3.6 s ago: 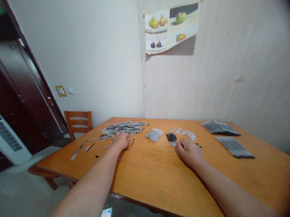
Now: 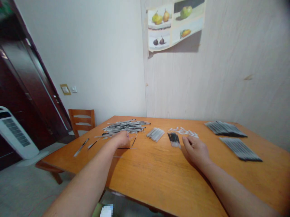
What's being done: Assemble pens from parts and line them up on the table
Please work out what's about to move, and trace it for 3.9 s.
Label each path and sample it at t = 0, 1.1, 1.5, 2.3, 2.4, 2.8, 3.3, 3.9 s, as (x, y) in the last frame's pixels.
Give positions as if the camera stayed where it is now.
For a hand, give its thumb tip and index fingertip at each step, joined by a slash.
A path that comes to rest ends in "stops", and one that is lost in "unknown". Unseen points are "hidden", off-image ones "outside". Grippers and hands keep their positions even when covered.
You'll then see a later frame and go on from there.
left hand: (132, 140)/(130, 140) (165, 140)/(167, 139) (146, 134)/(146, 135) (146, 138)/(146, 139) stops
right hand: (184, 139)/(188, 147) (181, 141)/(184, 148) (183, 143)/(185, 148) (180, 142)/(185, 149) stops

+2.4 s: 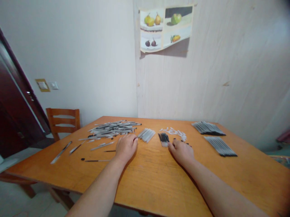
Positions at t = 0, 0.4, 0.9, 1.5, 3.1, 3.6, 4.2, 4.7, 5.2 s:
small black pen tip: (82, 159) (82, 159) (82, 159) (82, 159) (81, 160) hidden hidden (156, 154) (159, 156)
left hand: (137, 139)/(137, 141) (137, 140)/(137, 142) (137, 141)/(138, 143) (137, 141)/(136, 143) (79, 160)/(85, 159) (86, 157)/(88, 157) (101, 148)/(103, 148) (154, 156)/(155, 150) (157, 157)/(157, 151)

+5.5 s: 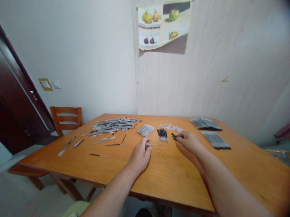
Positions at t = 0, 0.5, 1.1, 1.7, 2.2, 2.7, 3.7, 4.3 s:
thin black ink refill: (99, 156) (99, 156) (99, 156) (104, 147) (113, 141) (119, 137) hidden (118, 135)
left hand: (150, 148)/(151, 142) (148, 147)/(149, 146) (127, 148)/(127, 146) (123, 150)/(120, 151) (124, 140)/(125, 140) (116, 139)/(115, 138) (132, 121)/(131, 120) (139, 130)/(139, 131)
right hand: (179, 140)/(178, 142) (182, 143)/(184, 145) (179, 139)/(181, 141) (177, 139)/(179, 142) (175, 138)/(177, 142) stops

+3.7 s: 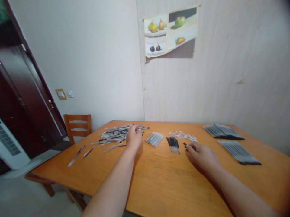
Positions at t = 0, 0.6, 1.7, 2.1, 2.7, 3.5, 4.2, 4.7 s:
translucent pen barrel: hidden hidden hidden (150, 137) (160, 136) (171, 143) (164, 149) (161, 149)
left hand: (140, 129)/(139, 127) (148, 138)/(147, 139) (149, 141)/(148, 142) (149, 139)/(148, 140) (157, 139)/(157, 138) (169, 140)/(169, 139) (163, 136)/(164, 138) (164, 138)/(163, 141)
right hand: (188, 147)/(191, 152) (188, 147)/(191, 153) (188, 148)/(191, 154) (189, 147)/(192, 154) (189, 146)/(188, 141) (177, 152)/(177, 157) (185, 151)/(182, 152) (179, 150)/(183, 154)

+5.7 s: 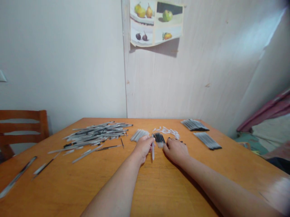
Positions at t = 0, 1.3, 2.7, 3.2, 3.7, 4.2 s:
thin black ink refill: hidden (174, 126) (172, 141) (168, 143) (156, 150) (154, 151)
left hand: (155, 140)/(154, 142) (159, 139)/(158, 141) (163, 148)/(165, 152) (163, 147)/(165, 151) (163, 145)/(164, 150) (161, 143)/(163, 146)
right hand: (165, 144)/(168, 147) (185, 127)/(184, 126) (183, 132)/(184, 129) (177, 135)/(179, 133) (165, 140)/(166, 144) (165, 142)/(160, 140)

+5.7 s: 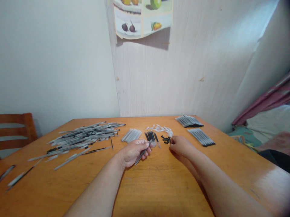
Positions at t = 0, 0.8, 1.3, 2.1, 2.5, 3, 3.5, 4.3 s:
translucent pen barrel: (143, 153) (146, 155) (147, 156) (147, 156) (147, 155) (148, 156) (147, 155) (150, 153)
thin black ink refill: (143, 153) (146, 155) (147, 156) (147, 156) (147, 155) (148, 156) (147, 155) (150, 153)
small black pen tip: (171, 142) (158, 143) (159, 144) (158, 144) stops
left hand: (151, 145)/(151, 148) (155, 148)/(157, 152) (155, 149)/(157, 152) (155, 149)/(157, 154) stops
right hand: (174, 147)/(173, 147) (160, 145)/(159, 143) (161, 145)/(159, 144) (160, 146)/(159, 146) (159, 145)/(158, 144) (157, 144)/(162, 150) (159, 139)/(161, 148) (157, 143)/(162, 149)

